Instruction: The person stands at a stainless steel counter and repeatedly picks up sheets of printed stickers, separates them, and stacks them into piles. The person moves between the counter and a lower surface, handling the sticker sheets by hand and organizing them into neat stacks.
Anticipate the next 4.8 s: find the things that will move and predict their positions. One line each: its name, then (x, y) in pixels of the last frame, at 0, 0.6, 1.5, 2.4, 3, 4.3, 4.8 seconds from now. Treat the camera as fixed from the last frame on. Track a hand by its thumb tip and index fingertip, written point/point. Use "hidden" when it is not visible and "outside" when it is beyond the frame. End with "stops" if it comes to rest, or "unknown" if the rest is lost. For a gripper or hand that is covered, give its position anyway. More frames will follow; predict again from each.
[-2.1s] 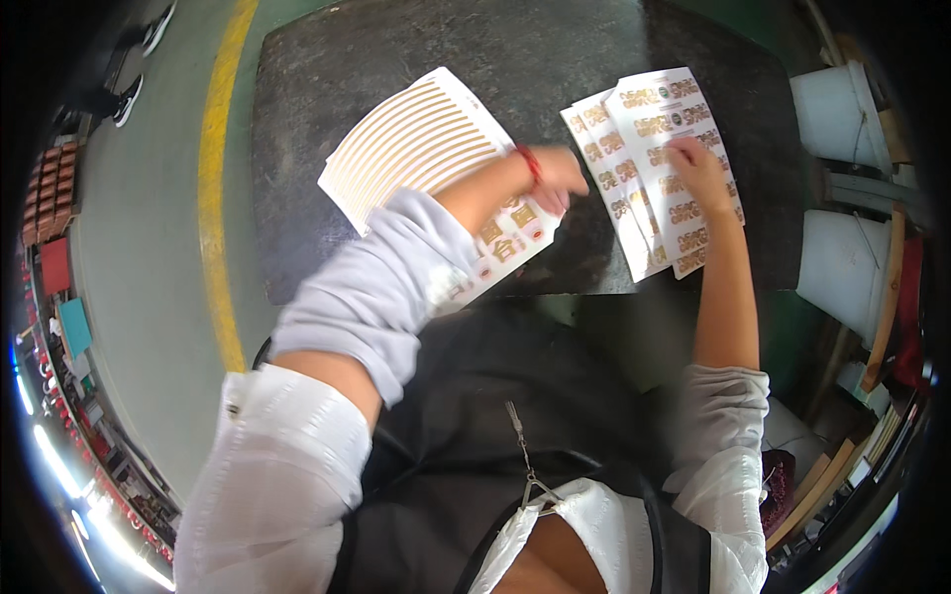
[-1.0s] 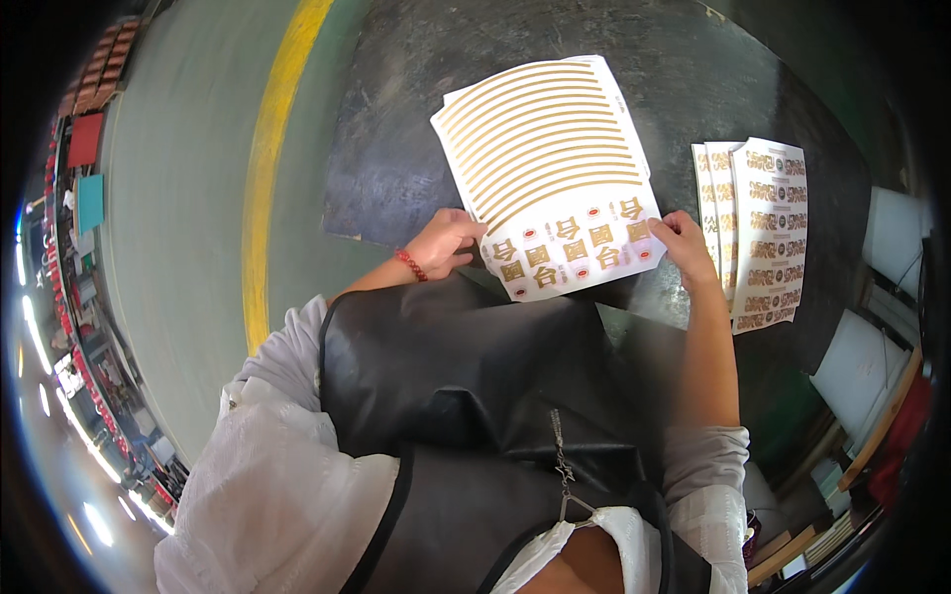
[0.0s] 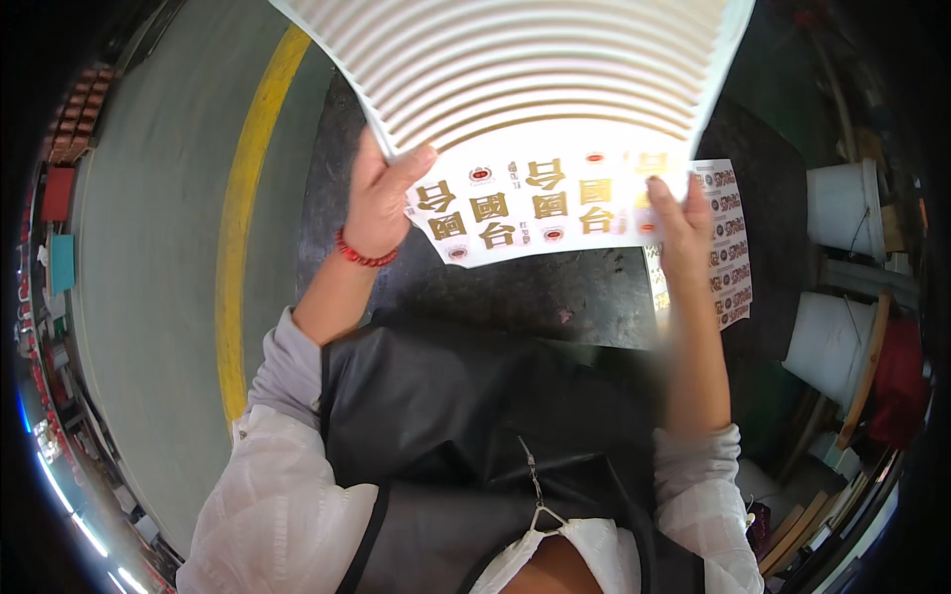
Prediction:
stack of wide gold-striped sticker sheets: (532, 104) (527, 110) (508, 177) (497, 198) (498, 182) stops
left hand: (435, 159)/(432, 116) (434, 150)/(433, 124) (434, 170)/(464, 174) (448, 210)/(464, 196) (439, 207)/(444, 205) (436, 209)/(444, 201) (437, 210)/(438, 207)
right hand: (648, 187)/(645, 176) (632, 179)/(632, 166) (514, 273)/(508, 225) (562, 218)/(562, 215) (572, 214)/(568, 212) (588, 227)/(582, 227) (585, 239)/(575, 224)

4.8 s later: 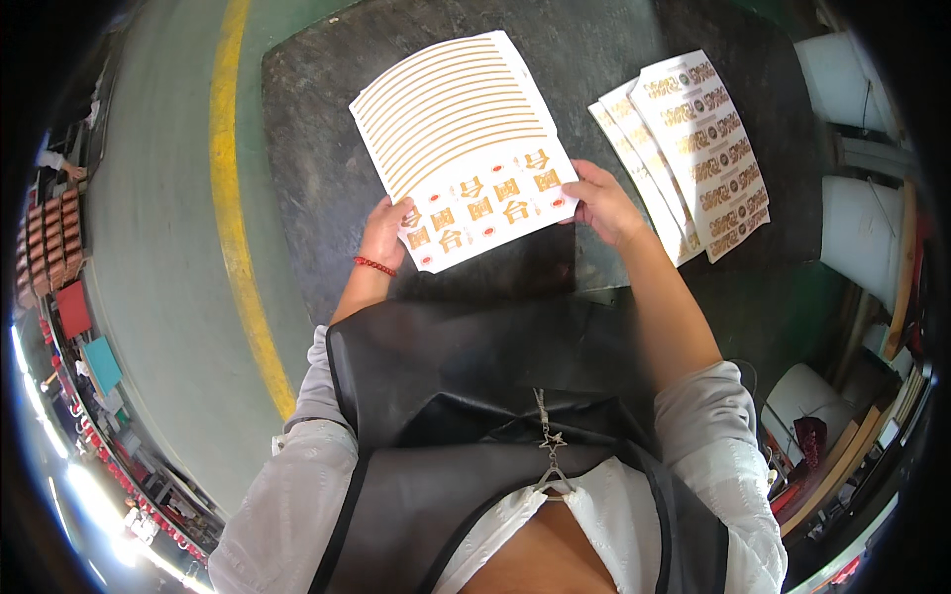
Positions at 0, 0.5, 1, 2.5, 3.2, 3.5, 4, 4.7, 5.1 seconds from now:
stack of wide gold-striped sticker sheets: (464, 153) (470, 138) (473, 141) (473, 146) (470, 145) (473, 145) (470, 148) (409, 194) (499, 149)
wide gold-striped sticker sheet: hidden hidden hidden hidden hidden hidden (467, 141) (468, 114) (626, 27)
left hand: (410, 198)/(413, 193) (524, 243)/(506, 181) (557, 172)/(521, 172) (546, 176)/(513, 169) (521, 173)/(512, 177) (517, 172)/(511, 187) (521, 186)/(503, 192) (420, 215)/(428, 189) (438, 233)/(437, 199)
right hand: (566, 184)/(554, 169) (572, 169)/(544, 164) (540, 187)/(520, 177) (545, 188)/(528, 167) (557, 182)/(538, 168) (554, 195)/(558, 162) (530, 205)/(528, 189) (570, 185)/(552, 169) (612, 125)/(595, 114)

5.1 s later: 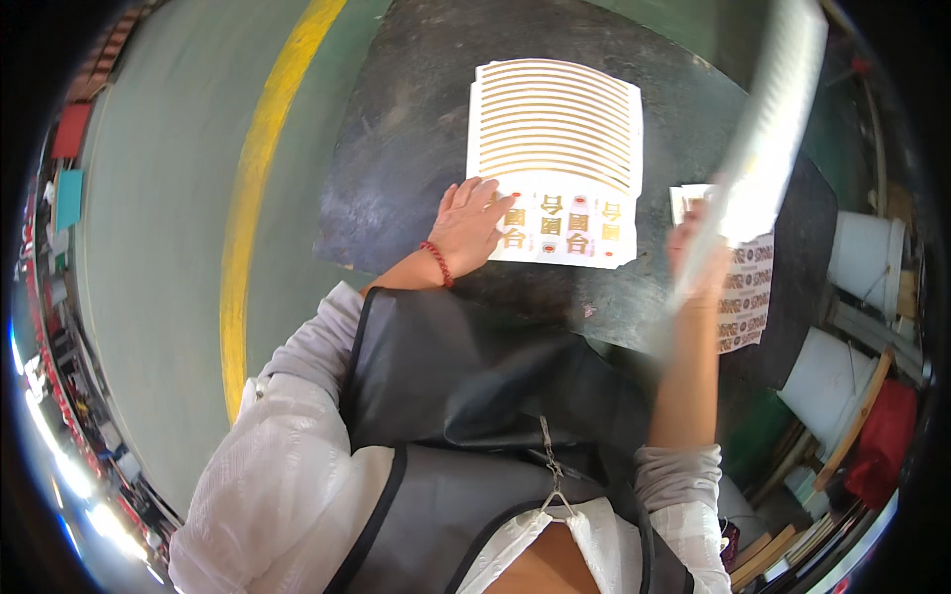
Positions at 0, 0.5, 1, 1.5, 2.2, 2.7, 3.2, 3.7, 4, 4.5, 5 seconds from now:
wide gold-striped sticker sheet: (758, 156) (570, 145) (612, 140) (828, 93) hidden outside outside outside outside outside outside
left hand: (501, 229)/(518, 198) (487, 143)/(510, 140) (526, 119)/(542, 115) (803, 5)/(793, 4) unknown
right hand: (705, 220)/(696, 204) (632, 234)/(623, 221) (663, 206)/(658, 187) unknown

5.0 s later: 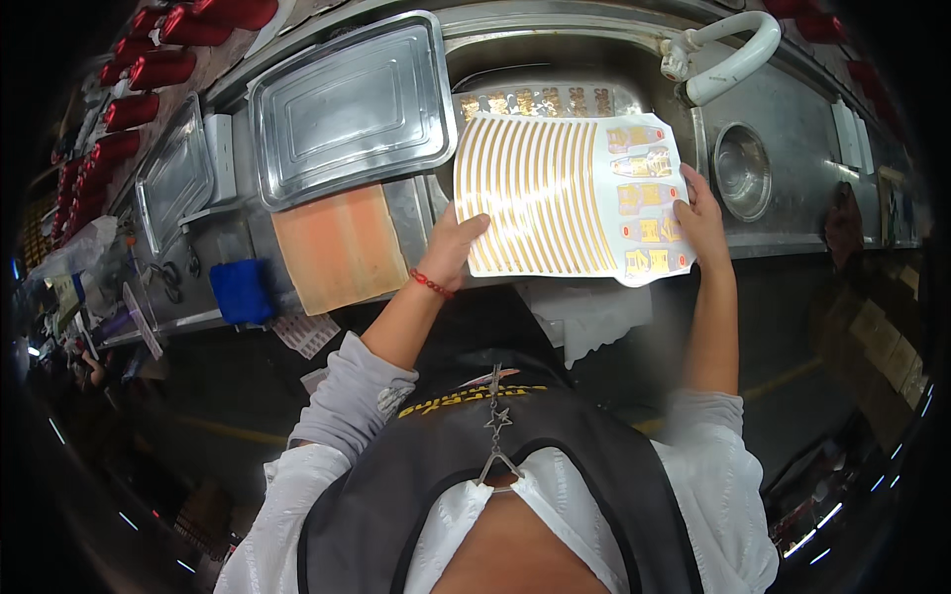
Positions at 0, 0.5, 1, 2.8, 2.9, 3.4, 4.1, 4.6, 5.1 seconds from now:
wide gold-striped sticker sheet: (572, 198) (547, 139) (546, 129) hidden hidden hidden (219, 337) stops
narrow sticker sheets with square gold labels: (141, 319) (141, 319) (141, 319) (171, 378) (173, 382) (237, 394) (242, 429) (235, 442) (234, 447)
left hand: (487, 217)/(487, 196) (482, 189)/(461, 169) (475, 270)/(467, 239) (182, 397)/(181, 391) (188, 404)/(187, 396) (249, 443)/(259, 426) (233, 430)/(229, 415) (228, 450)/(220, 427) (233, 453)/(223, 431)
right hand: (675, 202)/(677, 167) (636, 143)/(631, 119) (559, 167)/(542, 151) (175, 367)/(173, 351) (175, 374)/(174, 356) (230, 396)/(228, 384) (227, 438)/(231, 427) (207, 449)/(206, 435) (205, 460)/(186, 437)

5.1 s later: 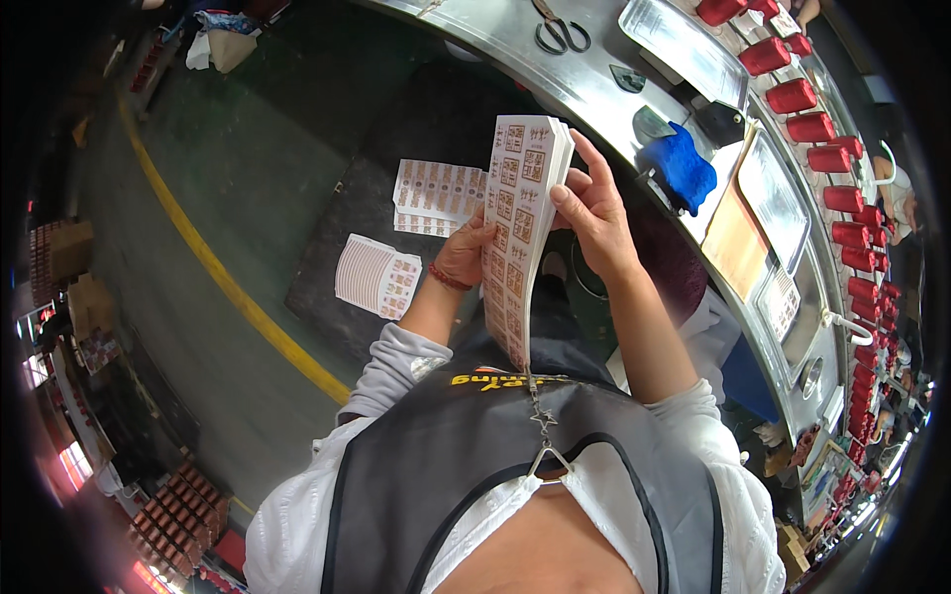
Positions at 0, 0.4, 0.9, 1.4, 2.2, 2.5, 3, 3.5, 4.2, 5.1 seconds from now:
narrow sticker sheets with square gold labels: (522, 230) (513, 228) (500, 224) (502, 221) (524, 216) (600, 212) (772, 296) (778, 309) (752, 269) (722, 236)
narrow sticker sheets with square gold labels: hidden hidden hidden hidden hidden hidden (776, 324) (780, 348) (782, 340) (715, 301)
left hand: (496, 223)/(517, 193) (492, 218)/(516, 191) (480, 216)/(500, 187) (481, 213)/(499, 186) (502, 200)/(524, 190) (572, 195)/(595, 199) (774, 301)/(774, 291) (785, 300)/(783, 293) (758, 254)/(752, 245) (724, 273)/(721, 270)
right hand: (555, 189)/(569, 136) (547, 185)/(563, 132) (531, 181)/(533, 163) (539, 172)/(541, 159) (543, 222)/(547, 204) (627, 237)/(628, 222) (780, 325)/(774, 302) (788, 336)/(781, 317) (787, 342)/(788, 332) (700, 333)/(696, 323)

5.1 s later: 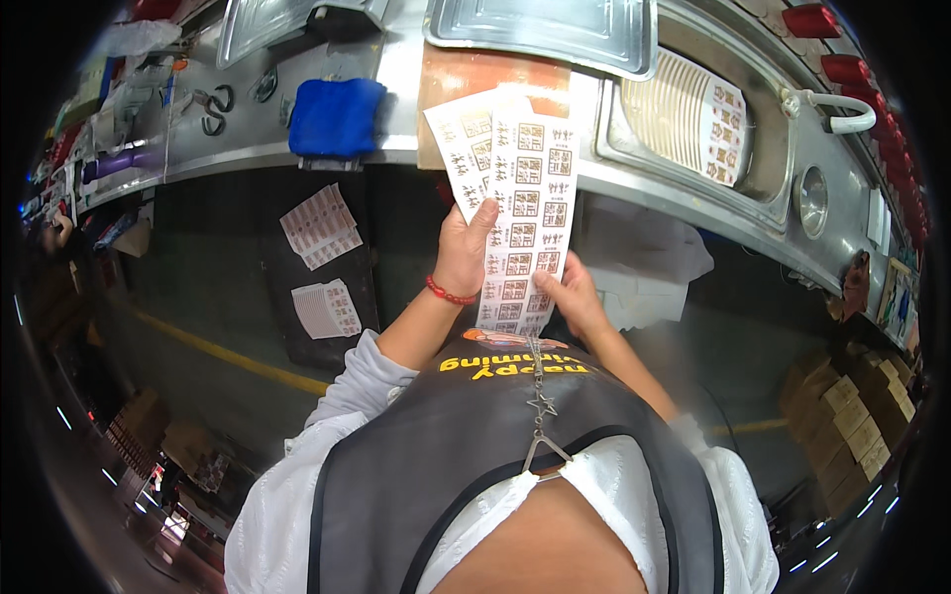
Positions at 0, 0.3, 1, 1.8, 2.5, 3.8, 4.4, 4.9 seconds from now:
narrow sticker sheets with square gold labels: (464, 148) (396, 250) (374, 324) (350, 320) (356, 318) (327, 313) (334, 304) (342, 290)
narrow sticker sheets with square gold labels: (529, 223) (509, 252) (320, 265) (301, 251) (361, 294) hidden hidden hidden
left hand: (489, 201)/(505, 183) (379, 248)/(393, 230) (359, 330)/(354, 323) (343, 330)/(341, 326) (341, 318)/(344, 308) (304, 332)/(320, 311) (304, 322)/(320, 297) (309, 306)/(326, 282)
right hand: (538, 268)/(541, 248) (526, 287)/(527, 274) (331, 257)/(332, 256) (303, 254)/(307, 257) (362, 288)/(366, 286) (337, 281)/(337, 284) (349, 268)/(344, 274) (359, 254)/(352, 262)

